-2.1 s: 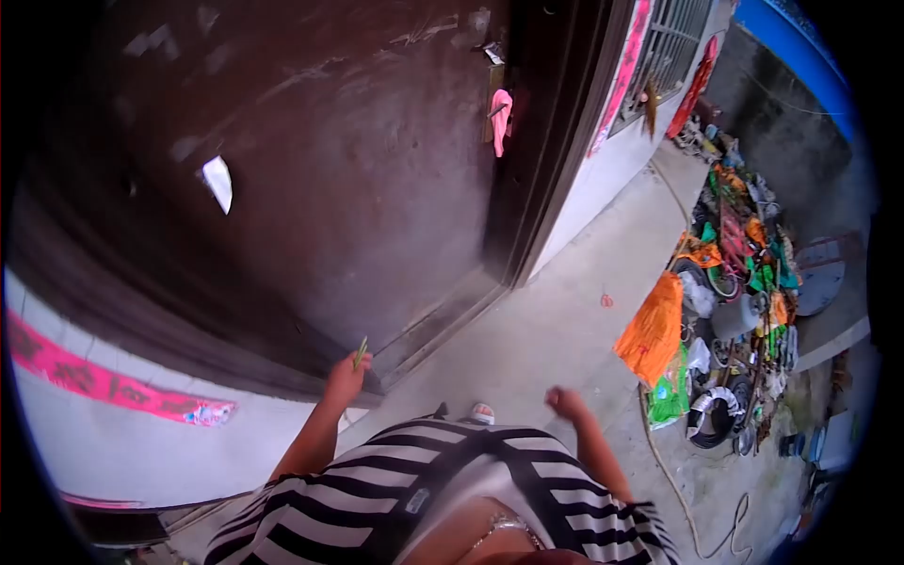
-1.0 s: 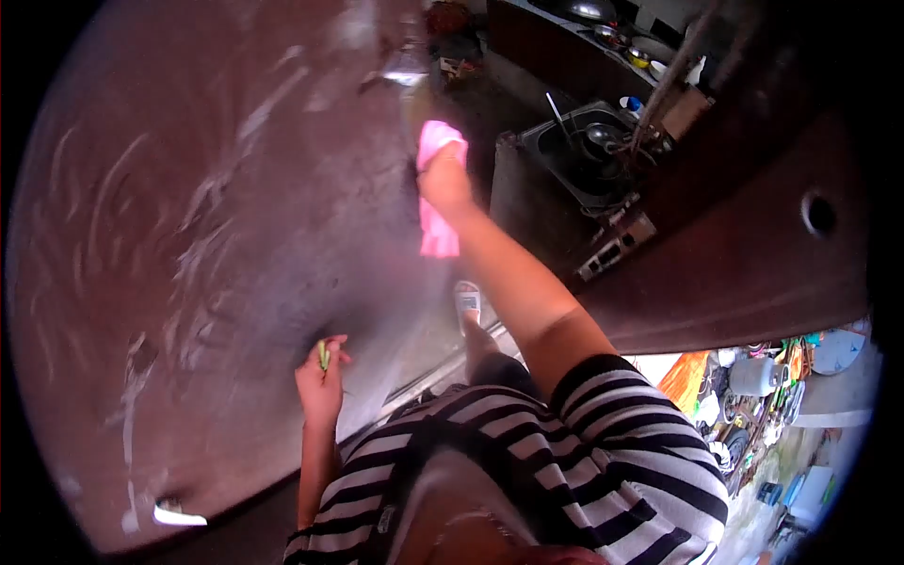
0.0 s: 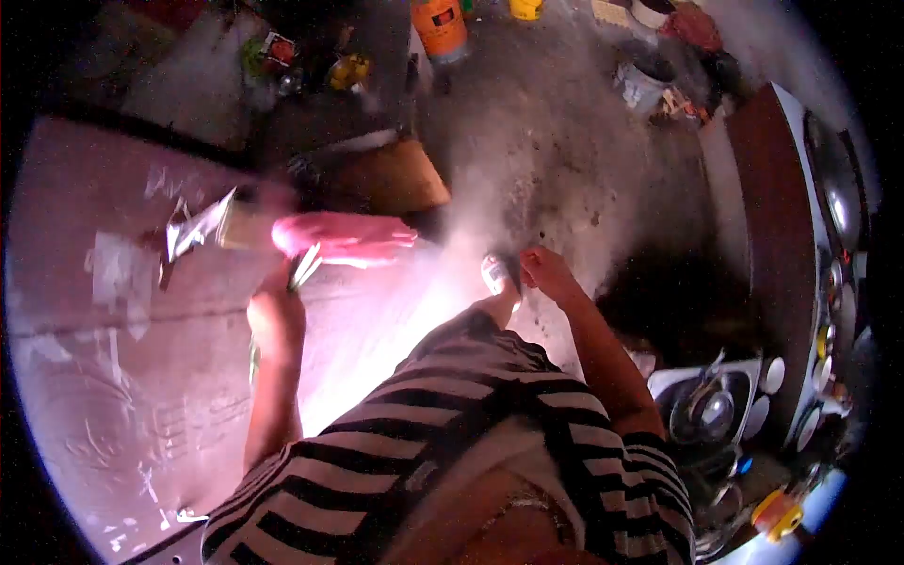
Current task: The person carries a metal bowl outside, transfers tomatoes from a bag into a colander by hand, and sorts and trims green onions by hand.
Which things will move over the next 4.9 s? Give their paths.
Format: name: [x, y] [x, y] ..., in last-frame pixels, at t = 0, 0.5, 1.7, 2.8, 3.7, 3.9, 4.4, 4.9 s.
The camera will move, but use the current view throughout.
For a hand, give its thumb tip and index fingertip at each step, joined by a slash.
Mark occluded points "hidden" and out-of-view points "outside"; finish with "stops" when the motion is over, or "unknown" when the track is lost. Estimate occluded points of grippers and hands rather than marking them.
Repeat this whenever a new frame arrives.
dark brown door: [162, 360] [137, 354] [230, 348] [229, 353] [238, 294] [238, 294] [238, 294] hidden
metal bowl: hidden hidden hidden [493, 130] [394, 448] [379, 500] [336, 513] [282, 506]
small bunch of green onions: [290, 290] [292, 279] hidden [335, 284] [500, 512] [486, 537] outside outside
left hand: [287, 278]/[293, 262] [286, 279]/[287, 271] [333, 351]/[333, 351] [316, 278]/[280, 264] [464, 536]/[461, 537] [446, 563]/[444, 564] outside outside
right hand: [517, 258]/[518, 258] [480, 149]/[481, 153] [430, 78]/[433, 78] [529, 110]/[526, 109] [368, 439]/[372, 435] [344, 492]/[348, 489] [320, 518]/[320, 511] [276, 509]/[277, 508]

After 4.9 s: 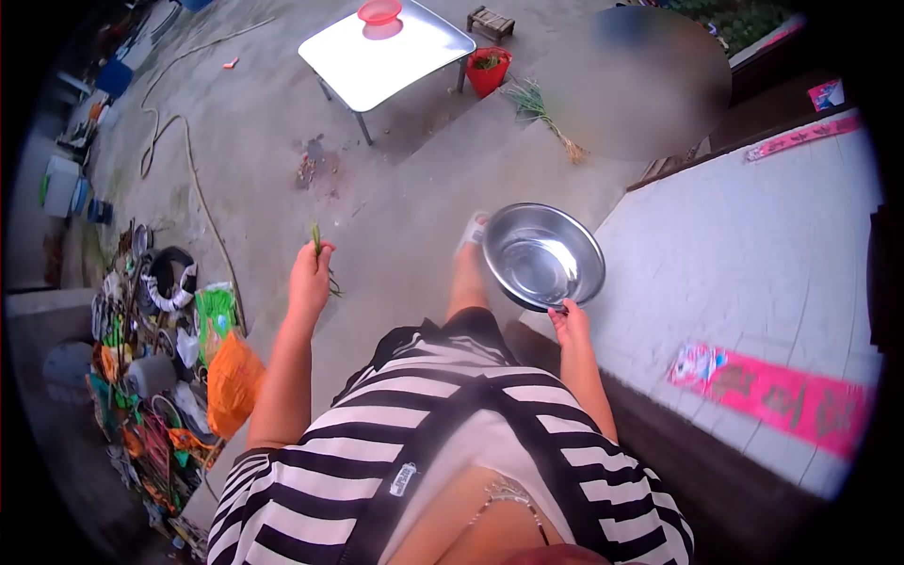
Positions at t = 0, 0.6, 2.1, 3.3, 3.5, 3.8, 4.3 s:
metal bowl: [544, 257] [558, 72] outside [416, 9] stops
small bunch of green onions: [322, 258] [510, 2] outside [419, 9] stops
red bag of vegetables: [487, 71] [487, 71] [487, 71] [487, 71] [487, 71] [485, 69] [490, 52]
left hand: [327, 248]/[327, 250] [531, 3]/outside outside outside/[515, 0] [502, 25]/[501, 28] [503, 47]/[501, 50] [508, 32]/[507, 34]
right hand: [565, 299]/[563, 301] [592, 81]/[589, 87] outside outside [477, 23]/[478, 25] [494, 53]/[490, 56] [487, 50]/[485, 50]

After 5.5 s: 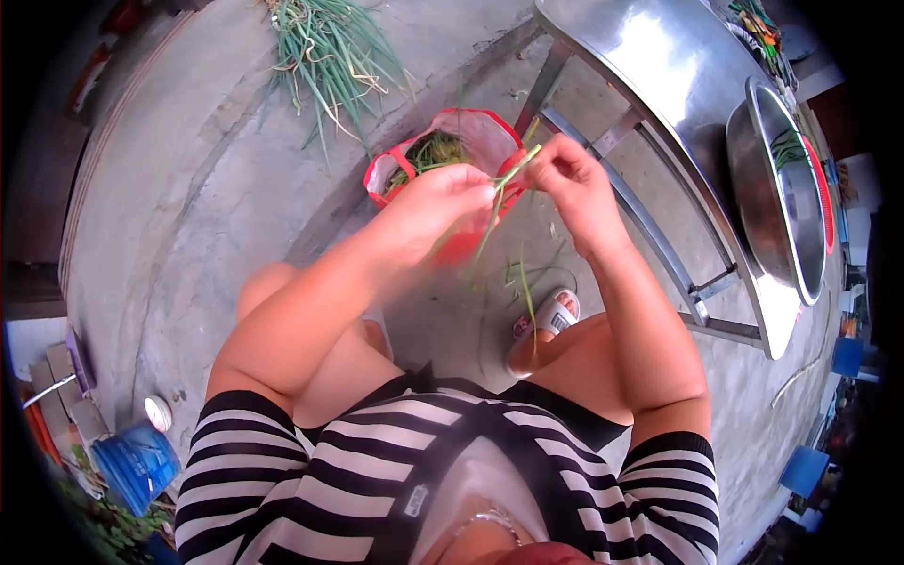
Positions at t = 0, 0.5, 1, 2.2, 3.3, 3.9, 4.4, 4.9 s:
small bunch of green onions: [497, 188] [493, 196] [475, 204] [479, 213] [340, 127] [417, 182] [323, 286] [355, 262]
left hand: [491, 190]/[493, 193] [494, 198]/[495, 201] [481, 198]/[482, 206] [489, 203]/[497, 221] [362, 119]/[360, 117] [444, 200]/[445, 185] [350, 258]/[339, 259] [372, 259]/[373, 262]
right hand: [537, 159]/[540, 166] [507, 198]/[507, 194] [552, 170]/[551, 164] [548, 202]/[544, 175] [440, 171]/[447, 171] [468, 173]/[462, 165] [326, 293]/[329, 281] [401, 226]/[406, 219]

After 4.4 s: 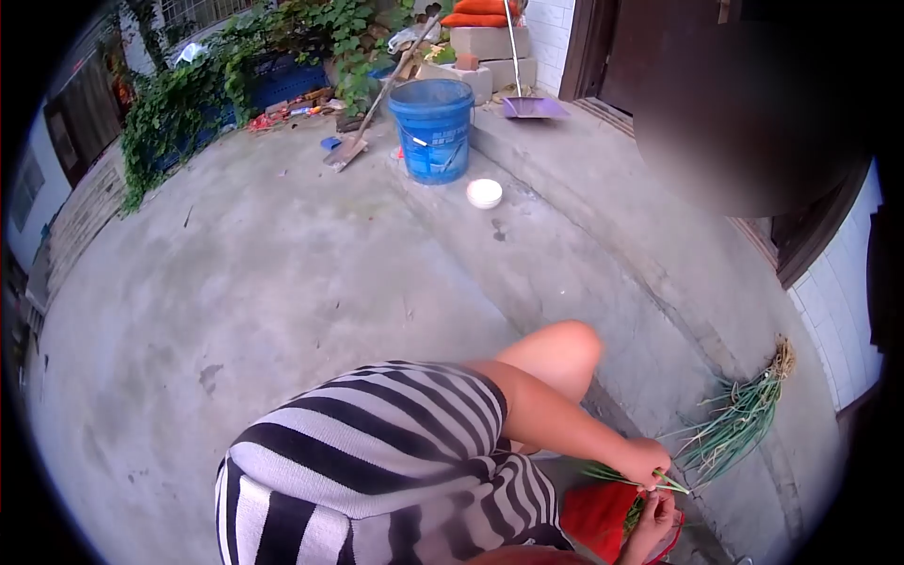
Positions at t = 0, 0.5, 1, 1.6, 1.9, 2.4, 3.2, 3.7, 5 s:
small bunch of green onions: [643, 477] [651, 498] [656, 526] [648, 537] [684, 495] [697, 470] [672, 515] [667, 520] [662, 516]
left hand: [646, 490]/[646, 483] [656, 512]/[651, 510] [665, 539]/[660, 537] [662, 546]/[651, 549] [695, 504]/[680, 511] [708, 479]/[695, 485] [662, 534]/[661, 535] [658, 537]/[655, 536] [661, 534]/[660, 530]
right hand: [658, 495]/[655, 490] [664, 524]/[666, 526] [675, 561]/[673, 560] outside outside [639, 519]/[636, 524] [676, 556]/[675, 556] outside [664, 564]/outside

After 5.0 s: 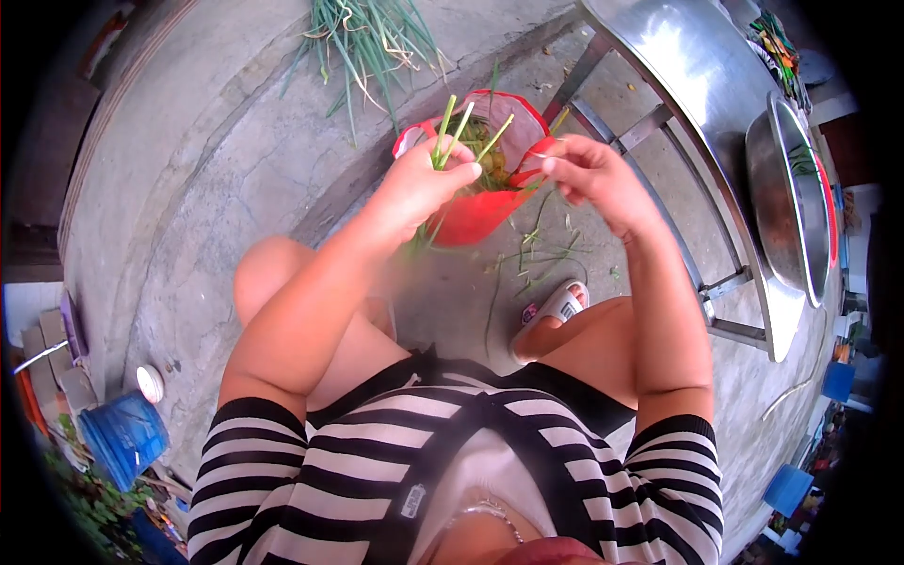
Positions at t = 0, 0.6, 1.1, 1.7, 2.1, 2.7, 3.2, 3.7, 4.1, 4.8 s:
small bunch of green onions: [445, 169] [462, 166] [462, 173] [463, 176] [452, 171] [448, 169] [458, 174] [402, 162] [376, 152] [476, 152]
left hand: [481, 168]/[474, 167] [490, 179]/[482, 186] [492, 183]/[490, 189] [500, 189]/[499, 192] [493, 180]/[493, 188] [478, 182]/[473, 186] [493, 192]/[489, 195] [436, 110]/[439, 145] [393, 86]/[408, 113] [496, 147]/[498, 94]
right hand: [546, 158]/[548, 163] [500, 164]/[502, 166] [537, 145]/[534, 146] [523, 157]/[523, 159] [523, 163]/[519, 163] [567, 140]/[567, 146] [513, 178]/[511, 178] [546, 181]/[547, 175] [526, 161]/[528, 157] [507, 193]/[514, 177]

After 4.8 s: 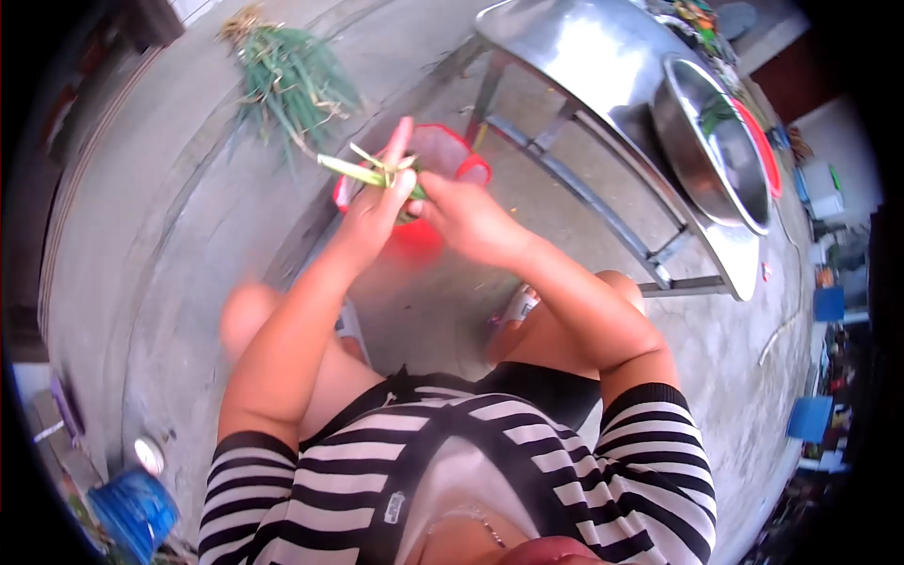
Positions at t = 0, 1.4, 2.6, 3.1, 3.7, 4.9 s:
small bunch of green onions: [393, 181] [743, 175] [743, 175] hidden hidden hidden
red plastic colander: [759, 145] [759, 145] [405, 112] [279, 121] [281, 130] [293, 138]
left hand: [404, 172]/[403, 129] [373, 163]/[375, 147] [339, 141]/[364, 141] [266, 159]/[269, 154] [268, 169]/[272, 163] [282, 176]/[285, 168]
right hand: [423, 208]/[427, 194] [808, 180]/[809, 170] [465, 161]/[438, 148] [421, 184]/[416, 176] [418, 181]/[417, 173] [409, 199]/[414, 184]

